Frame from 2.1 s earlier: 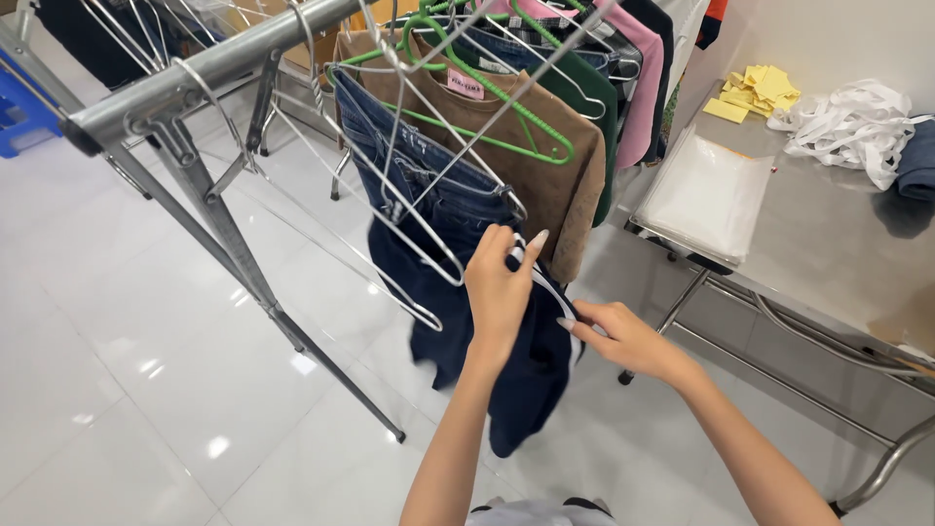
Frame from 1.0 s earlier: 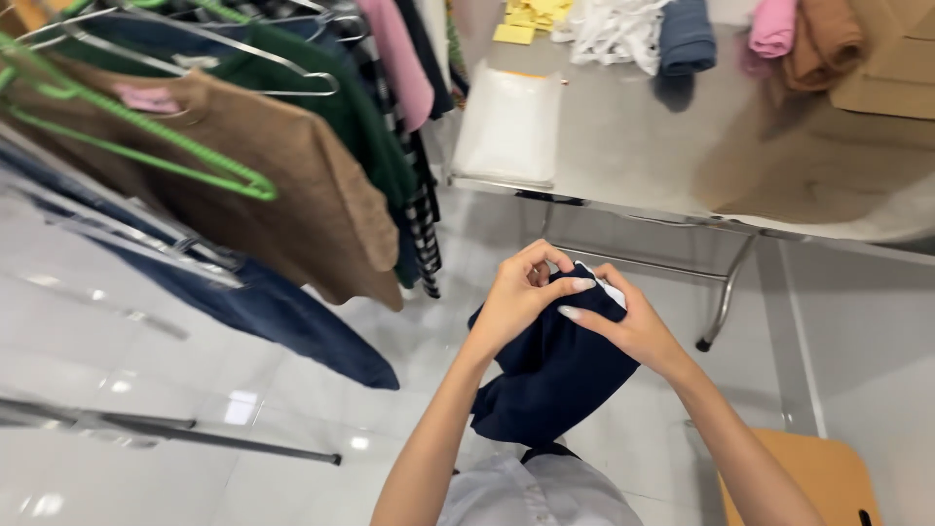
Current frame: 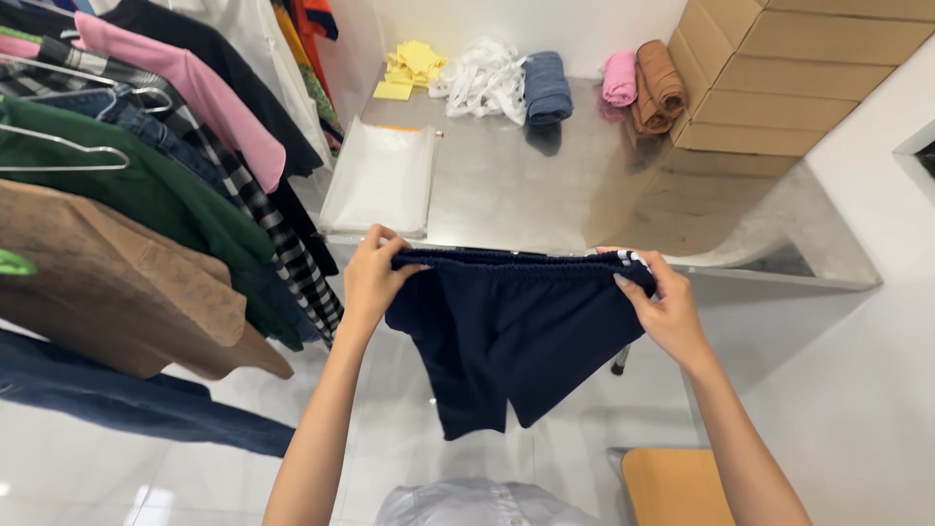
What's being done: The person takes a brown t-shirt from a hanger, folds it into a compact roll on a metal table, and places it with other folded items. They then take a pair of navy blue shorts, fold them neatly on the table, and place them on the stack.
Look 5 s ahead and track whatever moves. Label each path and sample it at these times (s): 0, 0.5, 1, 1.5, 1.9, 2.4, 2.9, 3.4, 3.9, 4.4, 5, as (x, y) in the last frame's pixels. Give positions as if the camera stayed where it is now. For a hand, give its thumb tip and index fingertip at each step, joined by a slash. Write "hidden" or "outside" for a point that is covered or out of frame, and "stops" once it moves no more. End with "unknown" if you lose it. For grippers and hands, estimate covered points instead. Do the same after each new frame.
navy track pants with white stripes: (511, 321) (521, 280) (514, 339) (521, 332) (500, 300) (518, 340) (500, 366) (506, 357) (479, 330) (466, 339) (518, 358)
left hand: (420, 272)/(410, 254) (419, 223)/(406, 222) (453, 219)/(451, 191) (446, 226)/(442, 197) (391, 227)/(391, 229) (499, 276)/(491, 242) (427, 277)/(452, 272) (487, 284)/(470, 293) (503, 292)/(487, 303) (481, 286)/(499, 290) (508, 327)/(510, 289)
right hand: (609, 269)/(610, 257) (632, 222)/(632, 217) (620, 230)/(627, 210) (609, 234)/(603, 216) (627, 234)/(616, 224) (571, 228)/(561, 223) (598, 239)/(586, 237) (540, 293)/(561, 288) (511, 299)/(517, 289) (500, 332)/(525, 283) (565, 308)/(574, 279)

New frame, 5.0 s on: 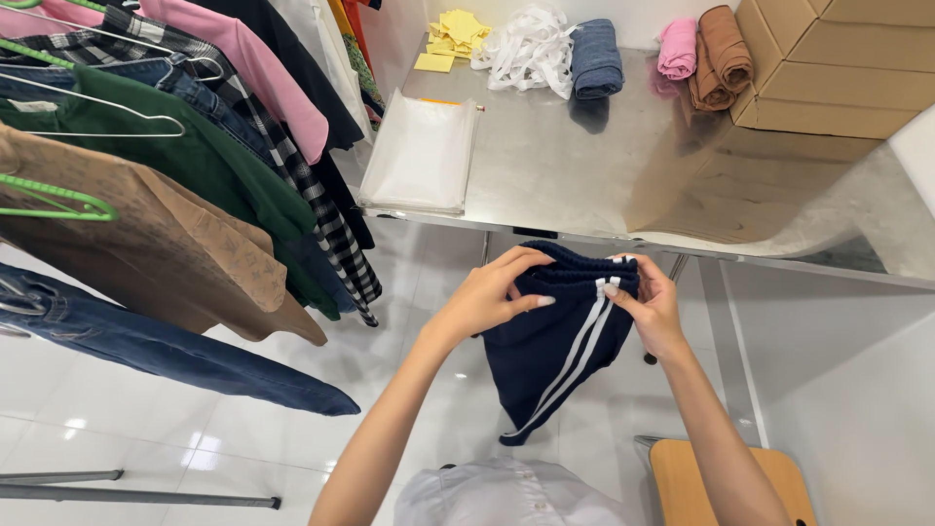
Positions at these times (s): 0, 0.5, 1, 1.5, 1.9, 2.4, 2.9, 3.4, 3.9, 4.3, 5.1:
navy track pants with white stripes: (552, 333) (562, 333) (555, 333) (603, 298) (622, 259) (606, 197) (588, 188) (580, 199) (585, 187) (590, 177) (584, 202)
left hand: (545, 300)/(549, 263) (533, 297)/(542, 267) (539, 283)/(550, 255) (606, 237)/(581, 220) (615, 197)/(586, 155) (599, 141)/(583, 141) (581, 137)/(572, 141) (570, 133)/(567, 137) (577, 124)/(577, 113) (591, 109)/(578, 114) (567, 150)/(581, 134)
right hand: (604, 286)/(615, 257) (617, 268)/(636, 244) (602, 312)/(613, 265) (661, 250)/(676, 229) (688, 211)/(689, 204) (649, 150)/(652, 132) (623, 140)/(630, 135) (620, 136)/(626, 137) (624, 129)/(630, 114) (624, 115)/(623, 120) (618, 154)/(621, 135)

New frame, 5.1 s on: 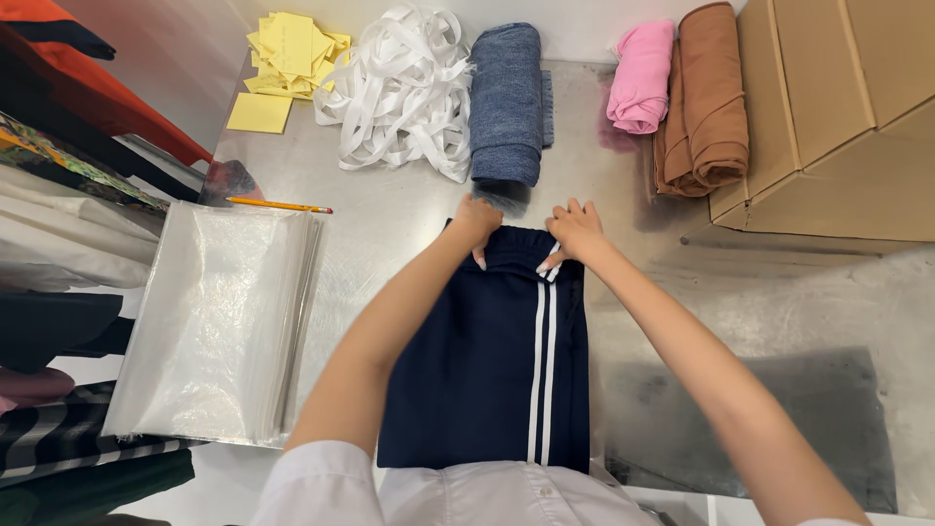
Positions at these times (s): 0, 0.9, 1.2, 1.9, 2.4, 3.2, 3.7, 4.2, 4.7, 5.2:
left hand: (474, 255)/(497, 221) (473, 295)/(482, 277) (480, 289)/(481, 245) (491, 252)/(491, 214) (481, 240)/(481, 245) (480, 290)/(497, 239) (486, 264)/(489, 265) (490, 283)/(480, 242) (484, 311)/(481, 264) (477, 292)/(478, 250)
right hand: (544, 273)/(553, 233) (555, 301)/(553, 281) (545, 309)/(546, 266) (568, 259)/(551, 222) (568, 266)/(550, 254) (546, 306)/(549, 252) (560, 277)/(550, 257) (552, 301)/(547, 264) (544, 334)/(531, 273) (557, 314)/(543, 249)

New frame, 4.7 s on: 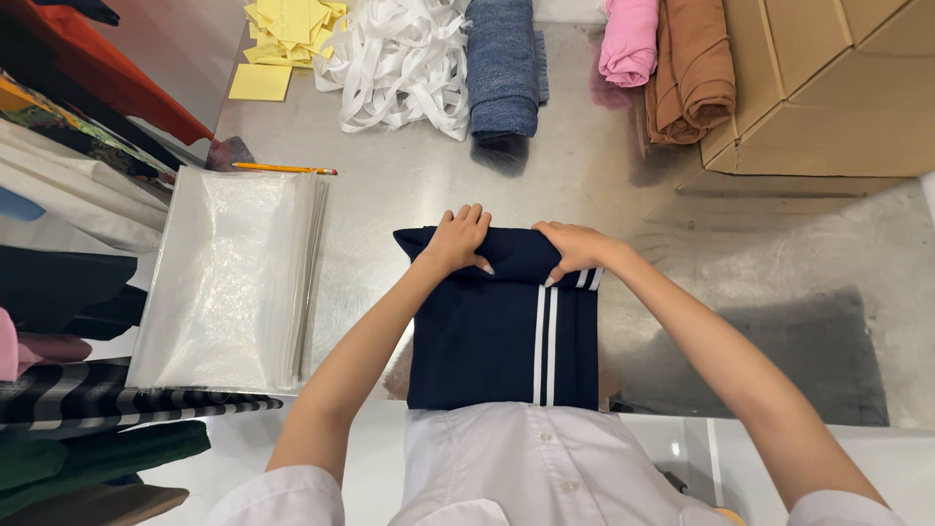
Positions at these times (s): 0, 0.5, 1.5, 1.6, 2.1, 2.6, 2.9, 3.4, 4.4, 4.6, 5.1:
navy track pants with white stripes: (504, 304) (502, 301) (505, 302) (502, 308) (505, 325) (510, 330) (511, 330) (501, 303) (498, 284) stops
left hand: (487, 274)/(483, 228) (481, 254)/(480, 211) (472, 249)/(480, 229) (467, 262)/(478, 237) (491, 302)/(498, 242) (502, 294)/(501, 260) (495, 320)/(488, 259) (477, 268)/(485, 219) (471, 249)/(479, 209) (486, 254)/(480, 211) (483, 255)/(488, 207)
right hand: (548, 289)/(532, 233) (558, 271)/(543, 208) (560, 277)/(549, 224) (557, 280)/(549, 231) (544, 307)/(543, 260) (538, 286)/(536, 263) (543, 331)/(546, 271) (536, 284)/(539, 228) (532, 253)/(523, 212) (531, 242)/(521, 205) (534, 258)/(519, 204)

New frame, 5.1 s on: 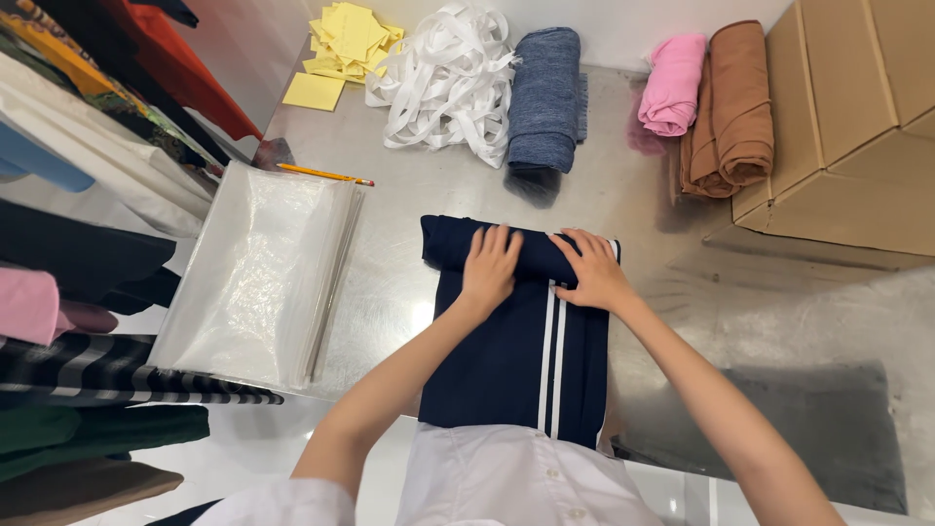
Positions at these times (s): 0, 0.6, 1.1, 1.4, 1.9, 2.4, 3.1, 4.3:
left hand: (507, 281)/(519, 236) (520, 279)/(534, 240) (530, 272)/(531, 233) (526, 280)/(523, 226) (500, 286)/(506, 236) (502, 263)/(510, 220) (501, 263)/(518, 235) (504, 270)/(504, 241)
right hand: (558, 290)/(550, 236) (530, 275)/(541, 235) (555, 237)/(558, 241) (535, 262)/(551, 237) (541, 297)/(545, 246) (549, 277)/(558, 224) (572, 284)/(565, 234) (585, 278)/(573, 235)

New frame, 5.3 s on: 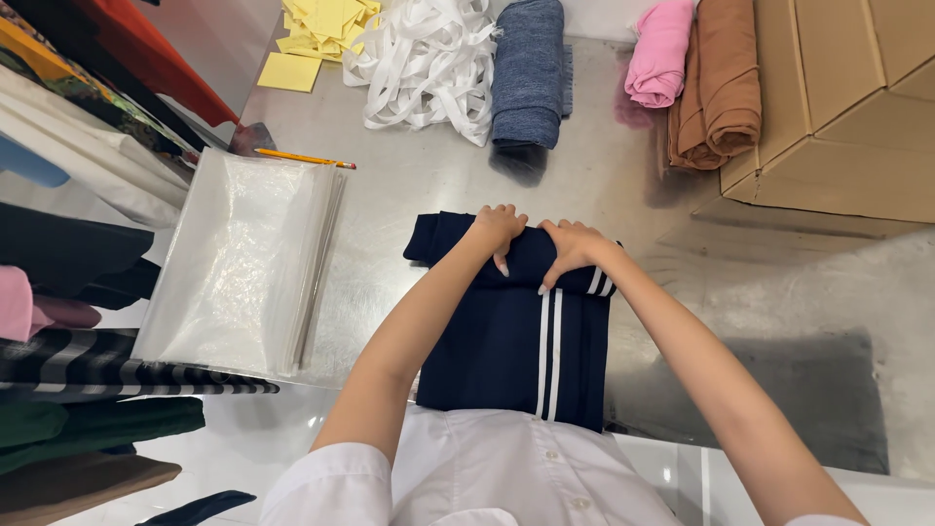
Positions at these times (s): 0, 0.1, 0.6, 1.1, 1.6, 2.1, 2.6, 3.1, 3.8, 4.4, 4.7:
navy track pants with white stripes: (514, 292) (515, 289) (521, 282) (522, 287) (524, 289) (518, 287) (516, 284) (517, 290) (512, 272) (511, 264) (509, 259)
left hand: (501, 272)/(520, 224) (500, 271)/(518, 222) (504, 240)/(521, 214) (500, 259)/(509, 235) (501, 261)/(511, 232) (524, 283)/(518, 233) (537, 267)/(527, 215) (529, 283)/(526, 222) (489, 251)/(510, 207) (484, 257)/(506, 231) (503, 271)/(504, 239)
right hand: (541, 297)/(536, 228) (538, 293)/(539, 228) (552, 268)/(547, 208) (555, 266)/(543, 219) (561, 274)/(549, 227) (552, 274)/(535, 239) (534, 274)/(543, 221) (536, 288)/(535, 230) (535, 270)/(533, 212) (542, 268)/(527, 222) (548, 263)/(531, 222)

